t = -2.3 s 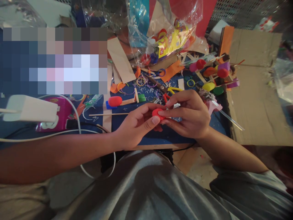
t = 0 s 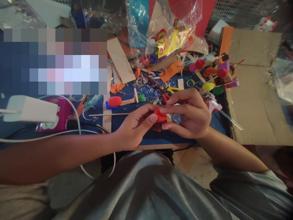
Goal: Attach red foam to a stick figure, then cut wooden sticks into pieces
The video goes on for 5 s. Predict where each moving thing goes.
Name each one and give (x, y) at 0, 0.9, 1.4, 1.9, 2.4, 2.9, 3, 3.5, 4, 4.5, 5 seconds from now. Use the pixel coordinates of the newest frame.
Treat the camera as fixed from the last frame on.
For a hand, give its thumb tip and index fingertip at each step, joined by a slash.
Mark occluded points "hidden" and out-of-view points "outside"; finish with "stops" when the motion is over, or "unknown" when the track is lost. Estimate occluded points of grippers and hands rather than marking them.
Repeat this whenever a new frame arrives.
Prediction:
left hand: (162, 114)/(164, 115) (162, 114)/(165, 118) (162, 114)/(166, 117) (159, 111)/(164, 121) (159, 111)/(164, 119) (162, 114)/(163, 122) (161, 114)/(163, 124) (162, 117)/(165, 117) (158, 112)/(163, 118) (157, 112)/(161, 119) (161, 115)/(165, 115)
right hand: (159, 127)/(159, 114) (159, 128)/(159, 111) (159, 123)/(160, 111) (161, 125)/(161, 112) (159, 124)/(159, 113) (158, 127)/(159, 113) (160, 123)/(159, 114) (160, 119)/(157, 116) (159, 123)/(157, 115) (158, 127)/(158, 115) (159, 124)/(159, 116)

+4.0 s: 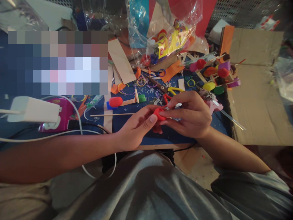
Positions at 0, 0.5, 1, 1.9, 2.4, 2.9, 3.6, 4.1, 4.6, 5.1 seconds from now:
red foam piece: (160, 114) (161, 117) (160, 116) (159, 113) (160, 113) (163, 115) (169, 95) (146, 93) (145, 93) (141, 93)
left hand: (158, 113)/(164, 118) (158, 112)/(162, 119) (162, 115)/(166, 115) (161, 114)/(161, 110) (158, 111)/(163, 115) (165, 117)/(165, 118) (172, 150)/(163, 149) (140, 114)/(140, 84) (140, 104)/(141, 89) (135, 101)/(137, 87)
right hand: (160, 123)/(158, 115) (159, 127)/(159, 115) (160, 124)/(159, 116) (159, 123)/(160, 116) (158, 126)/(160, 110) (156, 131)/(154, 107) (159, 106)/(159, 90) (145, 100)/(144, 89) (140, 102)/(141, 89) (136, 101)/(139, 90)

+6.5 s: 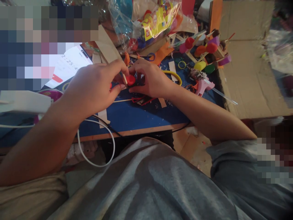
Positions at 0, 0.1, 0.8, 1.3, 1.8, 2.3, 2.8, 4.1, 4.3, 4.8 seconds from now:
red foam piece: (130, 79) (130, 79) hidden hidden hidden (141, 73) (138, 85) (135, 86) stops
wooden stick figure with red, blue and green foam: (122, 84) (122, 84) (120, 78) (123, 86) (123, 89) (122, 90) (123, 89) stops
left hand: (122, 85)/(126, 75) (122, 84)/(126, 75) (124, 82)/(122, 56) (126, 88)/(125, 72) (125, 91)/(128, 73) (128, 91)/(133, 70) (125, 88)/(131, 77) (124, 89)/(130, 79) (125, 89)/(131, 76) (123, 89)/(130, 75)
right hand: (129, 91)/(125, 77) (131, 91)/(126, 77) (133, 88)/(132, 80) (134, 80)/(128, 75) (128, 76)/(129, 75) (139, 65)/(138, 71) (136, 93)/(136, 85) (134, 93)/(130, 85) (134, 95)/(129, 83) (134, 96)/(131, 80)

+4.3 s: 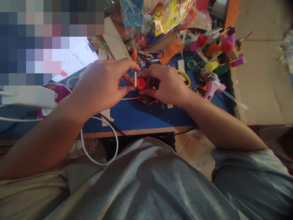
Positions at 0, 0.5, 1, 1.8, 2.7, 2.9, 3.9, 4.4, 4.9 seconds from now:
right hand: (140, 93)/(136, 80) (140, 95)/(138, 77) (137, 93)/(136, 85) (136, 93)/(135, 84) (132, 94)/(134, 82) (132, 93)/(133, 80) (132, 89)/(134, 83) (131, 92)/(133, 79) (136, 93)/(137, 86)

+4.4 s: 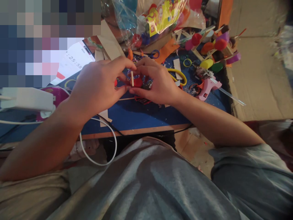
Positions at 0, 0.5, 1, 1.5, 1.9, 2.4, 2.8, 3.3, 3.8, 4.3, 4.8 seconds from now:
right hand: (128, 92)/(129, 80) (133, 94)/(133, 86) (134, 93)/(134, 87) (131, 93)/(134, 86) (134, 94)/(133, 84) (131, 91)/(133, 86) (134, 93)/(133, 83) (132, 91)/(131, 81) (129, 92)/(130, 83) (129, 89)/(130, 82) (131, 88)/(132, 81)

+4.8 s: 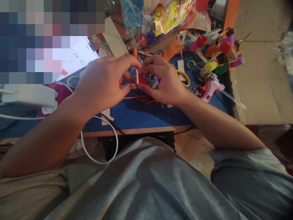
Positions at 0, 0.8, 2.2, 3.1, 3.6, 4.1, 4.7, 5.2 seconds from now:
red foam piece: (142, 81) (142, 84) (142, 81) (144, 75) (146, 75) (147, 74) (143, 77) (143, 76)
left hand: (131, 83)/(139, 69) (132, 83)/(140, 72) (130, 83)/(140, 70) (120, 60)/(132, 30) unknown
right hand: (135, 87)/(136, 80) (132, 84)/(136, 77) (137, 85)/(134, 69) (145, 88)/(138, 67) (146, 87)/(140, 66) (147, 86)/(141, 64) (140, 88)/(135, 67) (136, 85)/(129, 65)

